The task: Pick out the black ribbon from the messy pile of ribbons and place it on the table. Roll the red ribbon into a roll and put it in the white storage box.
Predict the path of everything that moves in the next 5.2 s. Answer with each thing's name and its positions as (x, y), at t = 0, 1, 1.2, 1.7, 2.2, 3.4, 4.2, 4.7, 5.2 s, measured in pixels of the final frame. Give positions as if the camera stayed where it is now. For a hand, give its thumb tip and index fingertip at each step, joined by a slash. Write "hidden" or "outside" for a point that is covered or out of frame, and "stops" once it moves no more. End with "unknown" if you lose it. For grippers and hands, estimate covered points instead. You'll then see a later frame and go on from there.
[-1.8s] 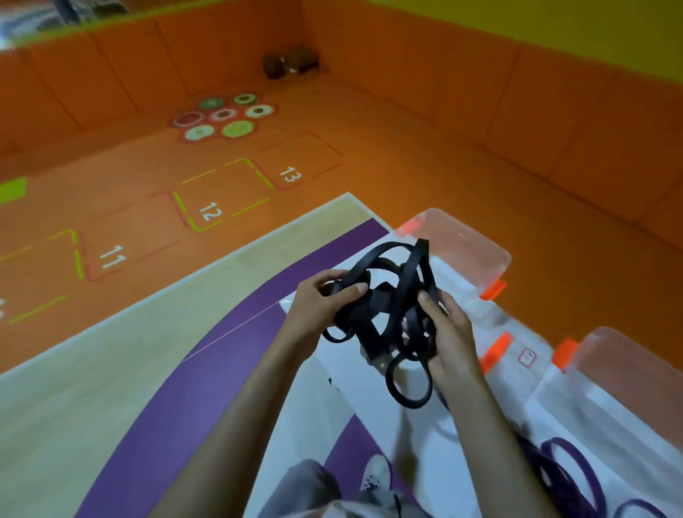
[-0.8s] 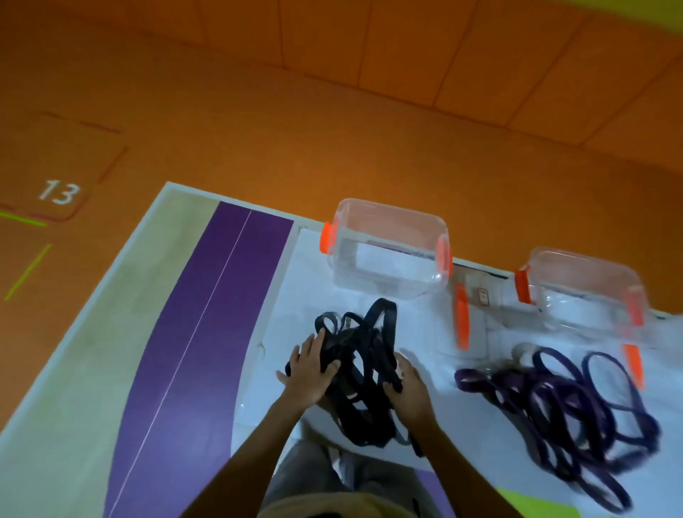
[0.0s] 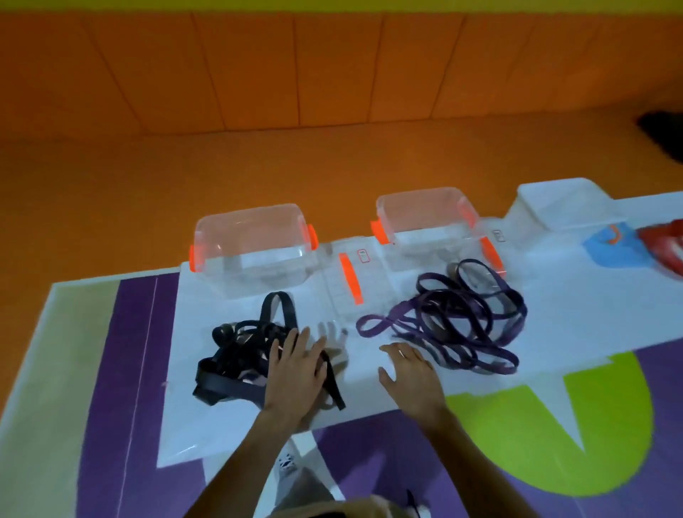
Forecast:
red ribbon: (664, 246) (664, 246) (664, 246) (664, 246) (669, 260) outside (673, 264) (572, 297) (565, 306)
left hand: (324, 360)/(323, 334) (668, 381)/(675, 365) outside outside outside outside outside (610, 304)/(603, 285) (595, 313)/(574, 292)
right hand: (381, 365)/(381, 344) outside outside outside outside outside outside (651, 306)/(643, 293) (639, 282)/(635, 282)

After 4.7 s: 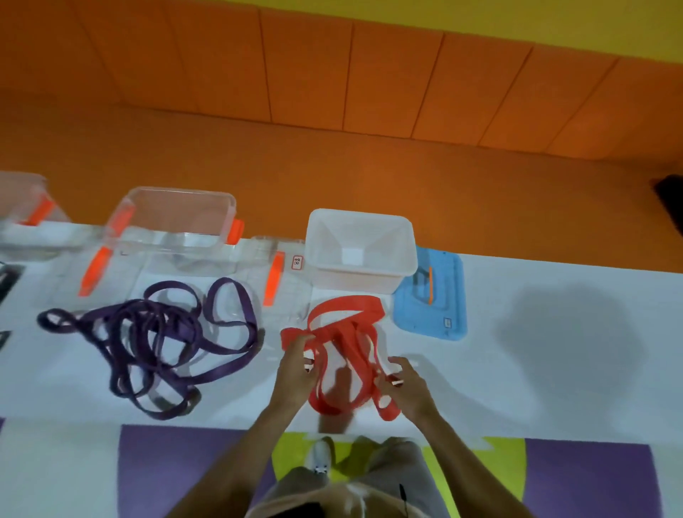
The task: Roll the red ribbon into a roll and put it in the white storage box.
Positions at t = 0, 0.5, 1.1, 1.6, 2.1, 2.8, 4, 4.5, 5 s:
red ribbon: (344, 350) (341, 356) (346, 352) (366, 329) (361, 325) (375, 307) (379, 255) (401, 223) (407, 232)
left hand: (315, 366)/(318, 340) (301, 371)/(297, 341) (391, 330)/(382, 297) (403, 307)/(399, 299) (411, 318)/(393, 290) (401, 298)/(394, 273) (400, 235)/(399, 203) (416, 205)/(415, 173) (416, 209)/(428, 176)
right hand: (376, 381)/(387, 364) (391, 350)/(404, 350) (419, 326)/(417, 315) (427, 301)/(424, 293) (407, 284)/(419, 281) (415, 278)/(408, 288) (415, 223)/(422, 218) (434, 213)/(458, 201) (424, 240)/(436, 251)

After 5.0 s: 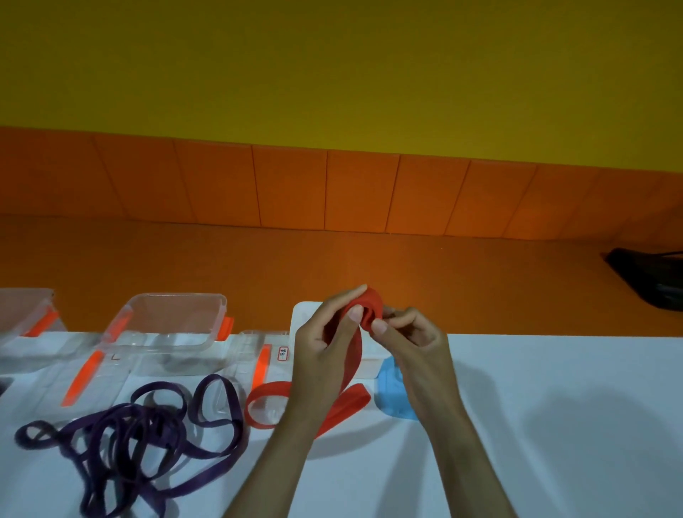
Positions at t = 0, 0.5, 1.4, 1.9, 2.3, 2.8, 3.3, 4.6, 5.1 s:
red ribbon: (361, 318) (370, 329) (367, 314) (360, 318) (352, 327) (352, 326) (351, 325) (366, 341) (369, 344)
left hand: (360, 302)/(363, 280) (368, 317)/(378, 288) (369, 317)/(356, 295) (354, 318)/(349, 298) (350, 327)/(345, 307) (354, 332)/(342, 296) (343, 325)/(335, 306) (367, 344)/(349, 312) (367, 350)/(343, 308)
right hand: (370, 324)/(383, 331) (374, 318)/(383, 307) (381, 310)/(386, 302) (371, 315)/(378, 305) (363, 322)/(370, 304) (360, 320)/(381, 315) (361, 312)/(377, 314) (374, 327)/(393, 321) (374, 334)/(390, 319)

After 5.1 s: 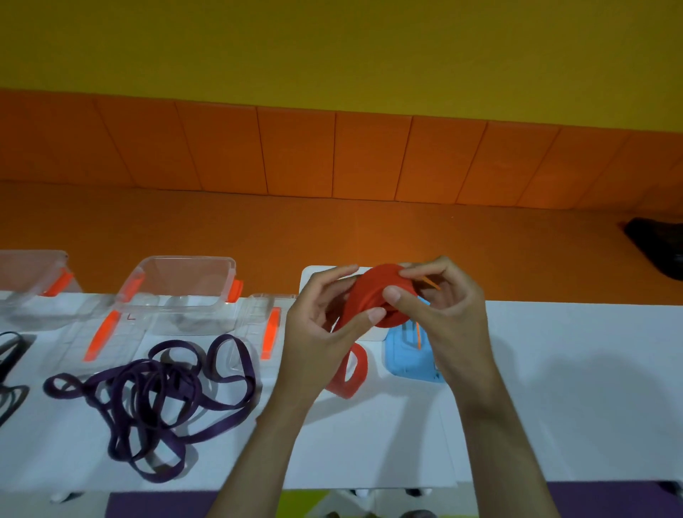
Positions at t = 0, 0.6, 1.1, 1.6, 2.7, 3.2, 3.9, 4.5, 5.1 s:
red ribbon: (381, 297) (391, 293) (378, 288) (376, 279) (384, 250) (391, 253) (373, 277) (376, 267) (377, 280)
left hand: (379, 303)/(355, 260) (386, 306)/(368, 259) (370, 295)/(361, 263) (370, 273)/(356, 249) (364, 242)/(356, 226) (380, 263)/(373, 216) (364, 278)/(349, 242) (360, 268)/(350, 244) (366, 288)/(350, 238)
right hand: (386, 286)/(404, 272) (414, 273)/(414, 266) (386, 282)/(401, 267) (388, 262)/(406, 251) (395, 229)/(413, 223) (407, 226)/(421, 220) (373, 259)/(399, 258) (392, 254)/(408, 240) (384, 265)/(388, 250)

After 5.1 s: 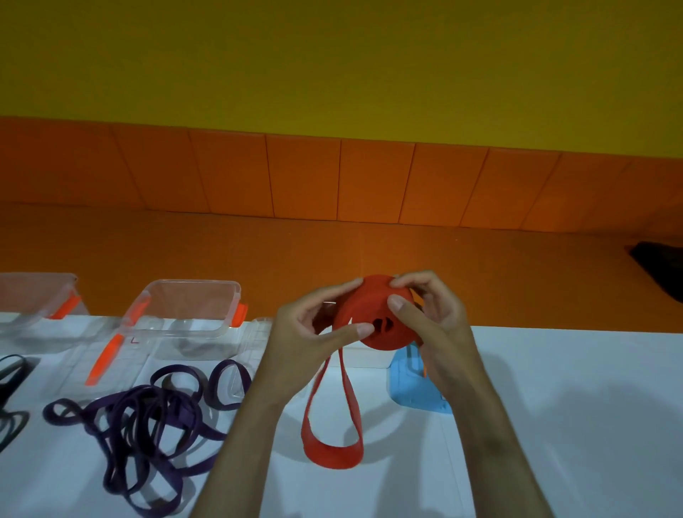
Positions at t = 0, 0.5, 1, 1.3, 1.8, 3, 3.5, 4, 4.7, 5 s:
red ribbon: (382, 313) (382, 315) (384, 316) (384, 312) (379, 311) (382, 331) (384, 330) (382, 330) (379, 318) (379, 325)
left hand: (370, 320)/(355, 270) (371, 312)/(355, 275) (375, 315)/(363, 279) (371, 318)/(363, 276) (363, 311)/(347, 274) (370, 325)/(363, 291) (374, 334)/(359, 287) (367, 321)/(355, 291) (364, 312)/(353, 286) (364, 324)/(359, 289)
right hand: (389, 298)/(393, 282) (390, 300)/(402, 282) (397, 297)/(415, 287) (399, 290)/(406, 277) (394, 299)/(412, 283) (381, 311)/(399, 292) (380, 311)/(395, 297) (382, 307)/(399, 289) (381, 307)/(396, 285) (382, 307)/(391, 280)

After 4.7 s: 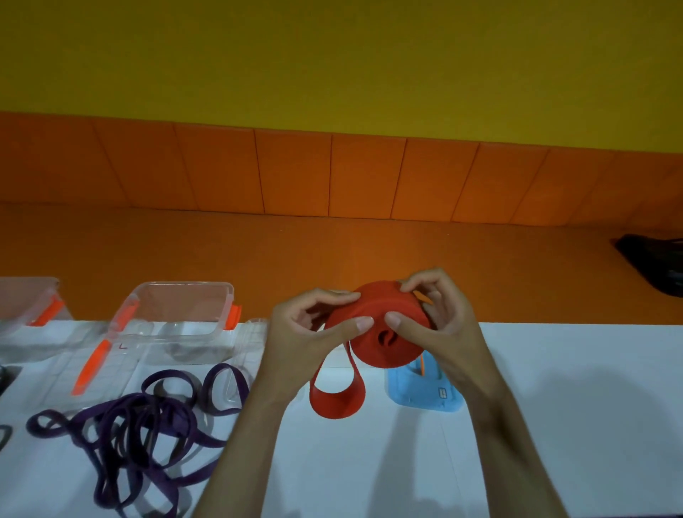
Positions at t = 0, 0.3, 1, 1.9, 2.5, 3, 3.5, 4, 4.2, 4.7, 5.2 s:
red ribbon: (386, 326) (385, 332) (394, 350) (402, 367) (395, 381) (396, 361) (365, 304) (351, 323) (351, 327) (349, 326) (337, 309)
left hand: (371, 319)/(358, 292) (369, 331)/(363, 294) (378, 344)/(361, 314) (373, 349)/(364, 327) (340, 356)/(351, 358) (375, 365)/(361, 354) (351, 305)/(340, 304) (344, 318)/(335, 320) (344, 323)/(334, 326) (339, 322)/(328, 322) (269, 343)/(275, 343)
right hand: (388, 314)/(403, 290) (389, 314)/(397, 285) (396, 329)/(395, 299) (396, 341)/(410, 321) (395, 355)/(407, 345) (405, 342)/(415, 336) (374, 306)/(377, 300) (360, 325)/(365, 323) (359, 329)/(362, 326) (357, 330)/(363, 326) (314, 336)/(315, 332)

